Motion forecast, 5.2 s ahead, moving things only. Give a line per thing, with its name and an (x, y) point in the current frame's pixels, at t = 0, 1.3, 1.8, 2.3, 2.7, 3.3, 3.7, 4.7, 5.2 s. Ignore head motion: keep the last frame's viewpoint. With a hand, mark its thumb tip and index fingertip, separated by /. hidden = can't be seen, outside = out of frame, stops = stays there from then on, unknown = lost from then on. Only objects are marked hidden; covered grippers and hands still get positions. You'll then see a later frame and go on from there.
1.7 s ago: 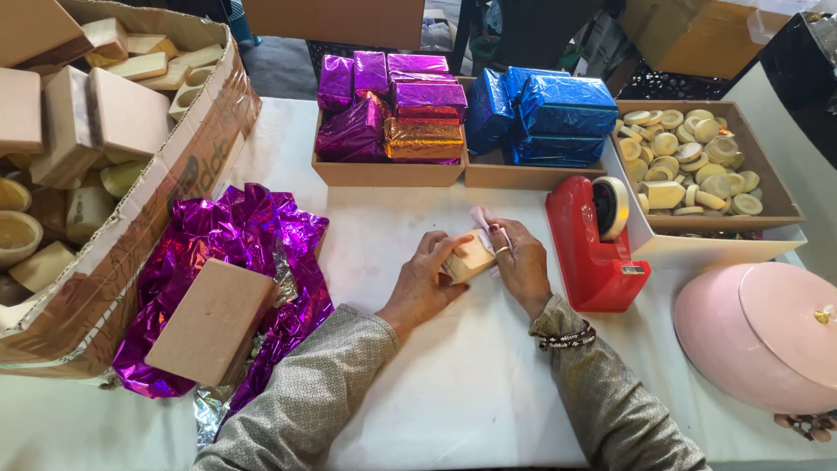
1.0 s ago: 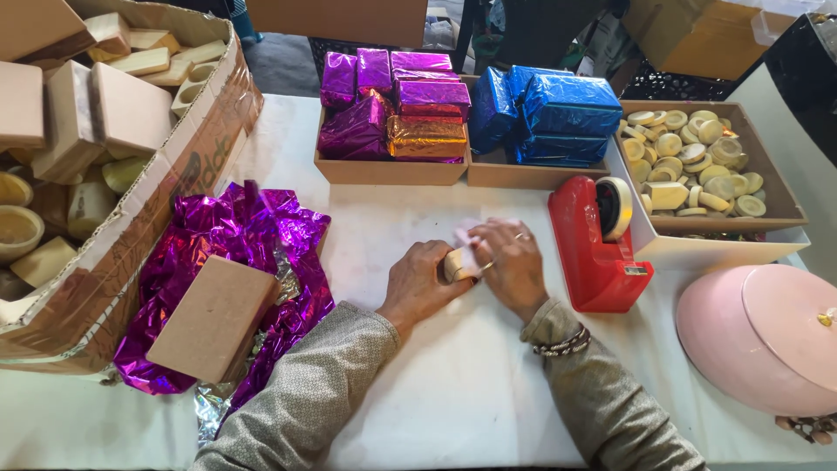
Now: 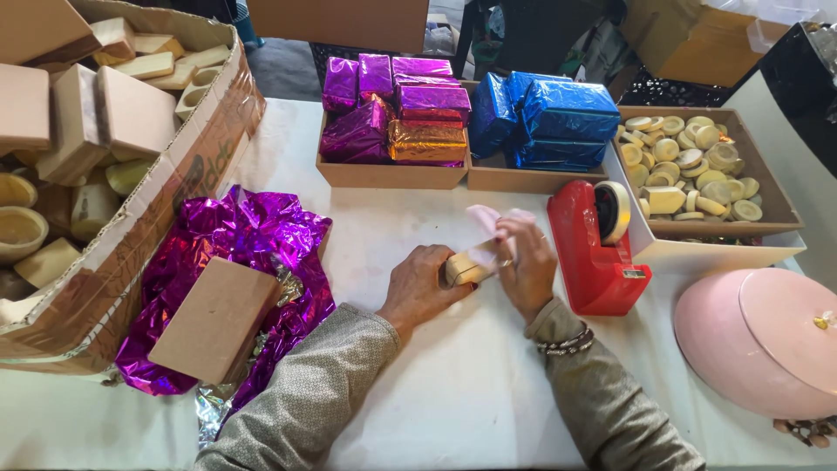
small wooden box with swivel lid: (473, 263) (463, 259) (463, 255) (461, 246) (456, 255) (475, 261) (485, 272) (471, 238) (471, 238)
pale pink cloth: (492, 229) (478, 231) (489, 224) (495, 222) (534, 235) stops
left hand: (472, 289)/(452, 267) (471, 281)/(458, 246) (459, 258)/(450, 239) (460, 265)/(443, 229) (439, 255)/(433, 221) (465, 288)/(458, 225) (475, 300)/(476, 257) (465, 285)/(474, 257) (462, 274)/(464, 253)
right hand: (498, 236)/(502, 227) (490, 244)/(493, 226) (496, 231)/(498, 220) (498, 230)/(498, 219) (477, 253)/(480, 226) (478, 239)/(502, 209) (500, 225)/(526, 207) (435, 323)/(434, 263) (431, 325)/(432, 266)

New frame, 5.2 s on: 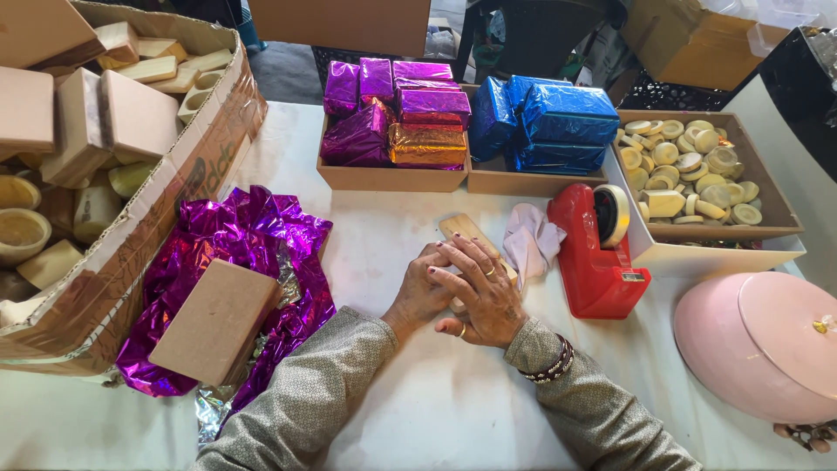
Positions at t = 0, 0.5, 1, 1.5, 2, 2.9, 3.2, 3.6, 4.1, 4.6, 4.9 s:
small wooden box with swivel lid: (473, 241) (473, 241) (462, 265) (473, 270) (462, 276) (448, 258) (450, 257) (447, 258) (447, 261) (443, 255) (437, 251)
round wooden cap: hidden hidden hidden hidden hidden hidden hidden hidden hidden (617, 183) (458, 256)
left hand: (464, 277)/(466, 256) (463, 279)/(468, 255) (449, 261)/(445, 241) (453, 257)/(442, 233) (460, 275)/(475, 264) (440, 262)/(440, 220) (443, 257)/(438, 221) (441, 253)/(438, 222) (443, 256)/(441, 223) (439, 246)/(442, 221) (435, 240)/(442, 226)
right hand: (433, 327)/(435, 268) (423, 341)/(420, 280) (458, 265)/(469, 232) (473, 259)/(490, 225) (460, 281)/(471, 252) (710, 206)/(710, 201) (670, 212)/(695, 200) (673, 204)/(700, 185) (687, 196)/(694, 182) (627, 204)/(639, 183) (485, 254)/(478, 241)

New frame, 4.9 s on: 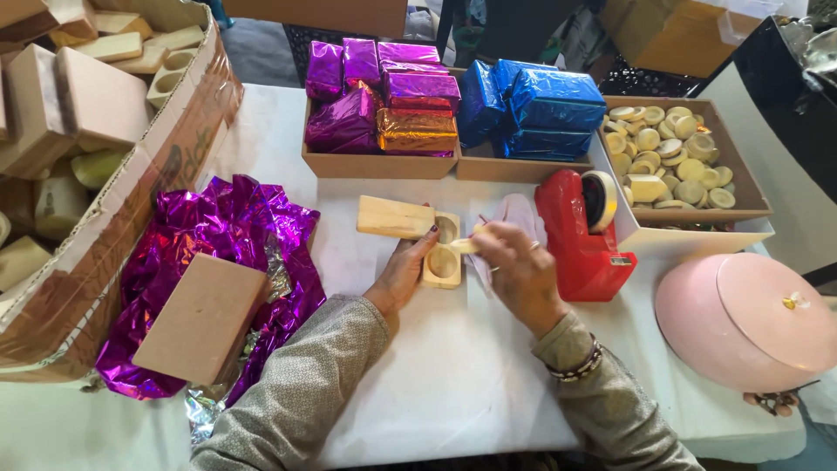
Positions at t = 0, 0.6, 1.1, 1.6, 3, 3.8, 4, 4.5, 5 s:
small wooden box with swivel lid: (437, 241) (437, 242) (437, 242) (424, 232) (438, 244) (438, 245) (442, 245) (448, 253) (448, 254)
round wooden cap: (462, 246) (441, 262) (467, 265) (490, 268) (449, 270) (437, 270) (439, 272) (442, 279) (441, 281)
left hand: (432, 229)/(437, 215) (431, 230)/(433, 210) (435, 229)/(439, 211) (422, 218)/(410, 192) (427, 227)/(438, 210) (428, 226)/(443, 216) (428, 229)/(443, 218) (442, 236)/(448, 227) (443, 238)/(451, 228)
right hand: (488, 244)/(483, 231) (474, 267)/(450, 247) (446, 279)/(441, 259) (493, 237)/(483, 252) (453, 277)/(461, 261) (444, 291)/(442, 281) (447, 287)/(446, 274) (645, 158)/(624, 168) (664, 170)/(691, 145)

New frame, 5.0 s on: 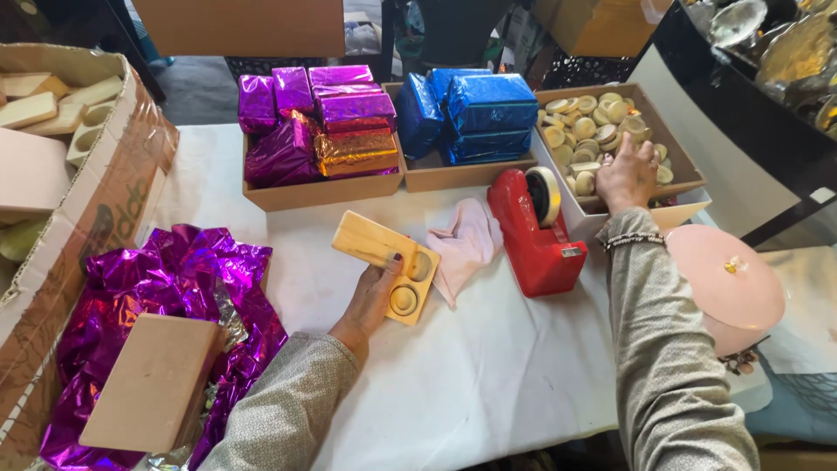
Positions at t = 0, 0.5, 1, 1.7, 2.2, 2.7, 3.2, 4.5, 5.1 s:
round wooden cap: (403, 301) (396, 298) (396, 298) (400, 294) (397, 299) (396, 295) (395, 299) (388, 290) (391, 290)
round wooden cap: hidden hidden hidden (586, 153) (408, 268) (410, 263) (412, 266) (404, 259) (407, 257)
left hand: (398, 258)/(407, 244) (387, 254)/(396, 242) (387, 254)/(396, 242) (392, 252)/(403, 241) (388, 253)/(406, 246) (386, 252)/(400, 241) (387, 251)/(406, 243) (373, 246)/(385, 239) (377, 245)/(389, 238)
right hand: (608, 158)/(629, 131) (609, 159)/(618, 145) (611, 158)/(614, 148) (595, 153)/(599, 132) (427, 273)/(414, 265) (435, 285)/(415, 276) (435, 282)/(412, 277) (534, 245)/(535, 235) (620, 283)/(617, 265)

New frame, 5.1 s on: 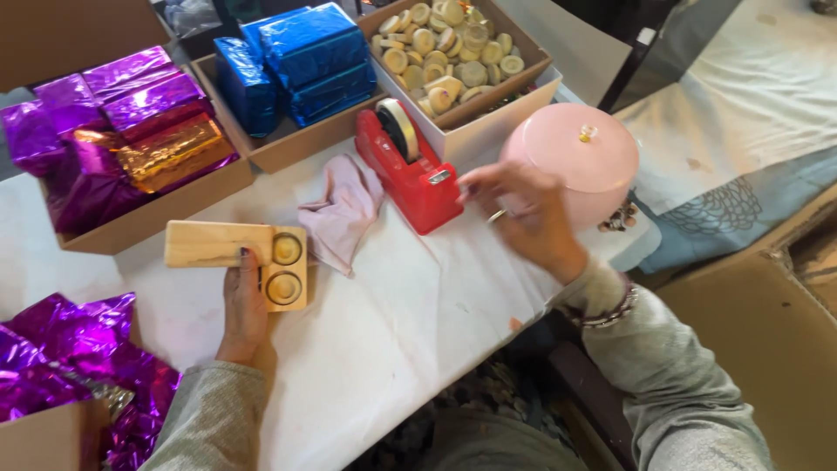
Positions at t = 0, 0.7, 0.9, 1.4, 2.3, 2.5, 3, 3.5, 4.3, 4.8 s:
small wooden box with swivel lid: (277, 262) (276, 260) (274, 261) (275, 259) (277, 262) (273, 265) (280, 264) (285, 241) (257, 230) (249, 251)
round wooden cap: (284, 288) (286, 287) (286, 287) (288, 286) (291, 284) (289, 286) (297, 284) (282, 260) (250, 233) hidden
round wooden cap: (286, 249) (289, 248) (287, 249) (289, 247) (290, 247) (289, 247) (300, 249) (306, 233) hidden hidden
left hand: (243, 250)/(261, 235) (248, 250)/(267, 235) (247, 250)/(268, 236) (246, 248)/(268, 236) (254, 246)/(275, 237) (251, 245)/(274, 236) (304, 277)/(279, 241) (295, 272)/(248, 222) (254, 257)/(216, 217) (218, 243)/(218, 220)
right hand: (477, 198)/(467, 183) (480, 318)/(493, 308) (568, 325)/(570, 314) outside (325, 316)/(329, 307) (279, 273)/(273, 259) (278, 229)/(271, 215) (294, 205)/(292, 210) (302, 221)/(279, 201) (293, 245)/(260, 222)

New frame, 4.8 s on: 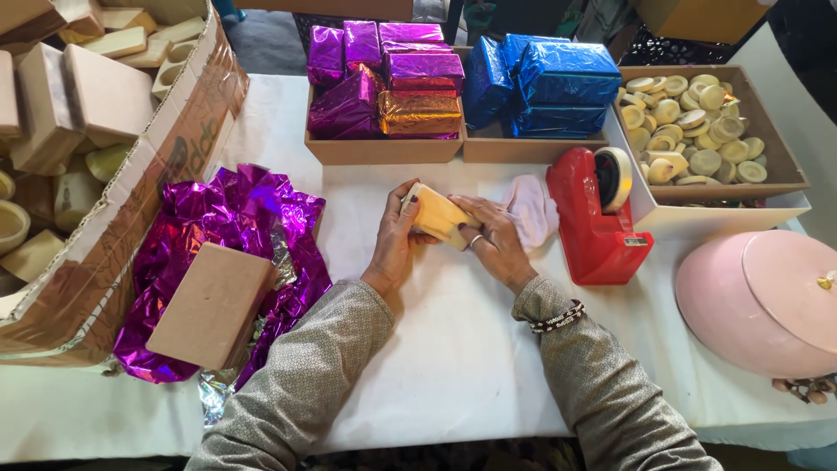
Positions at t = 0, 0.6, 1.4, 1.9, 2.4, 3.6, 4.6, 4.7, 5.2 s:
small wooden box with swivel lid: (438, 216) (444, 220) (429, 218) (416, 236) (391, 288) (391, 288) (391, 288) hidden hidden
brown rectangular block: (211, 306) (211, 306) (211, 306) (211, 306) (211, 306) (235, 276) (231, 271) (229, 271) (208, 302)
purple and silver foil sheet: hidden hidden hidden hidden hidden (276, 234) (405, 218) (426, 209) (453, 208)
left hand: (416, 199)/(419, 181) (436, 222)/(424, 200) (443, 231)/(433, 196) (436, 217)/(421, 189) (390, 202)/(385, 171) (262, 297)/(206, 245) (258, 287)/(191, 245) (258, 287)/(191, 244) (263, 272)/(232, 239)
right hand: (466, 230)/(453, 198) (450, 244)/(462, 189) (466, 227)/(459, 191) (469, 219)/(481, 180) (452, 240)/(459, 203) (302, 242)/(310, 219) (431, 232)/(426, 230) (458, 226)/(453, 223) (481, 218)/(474, 210)

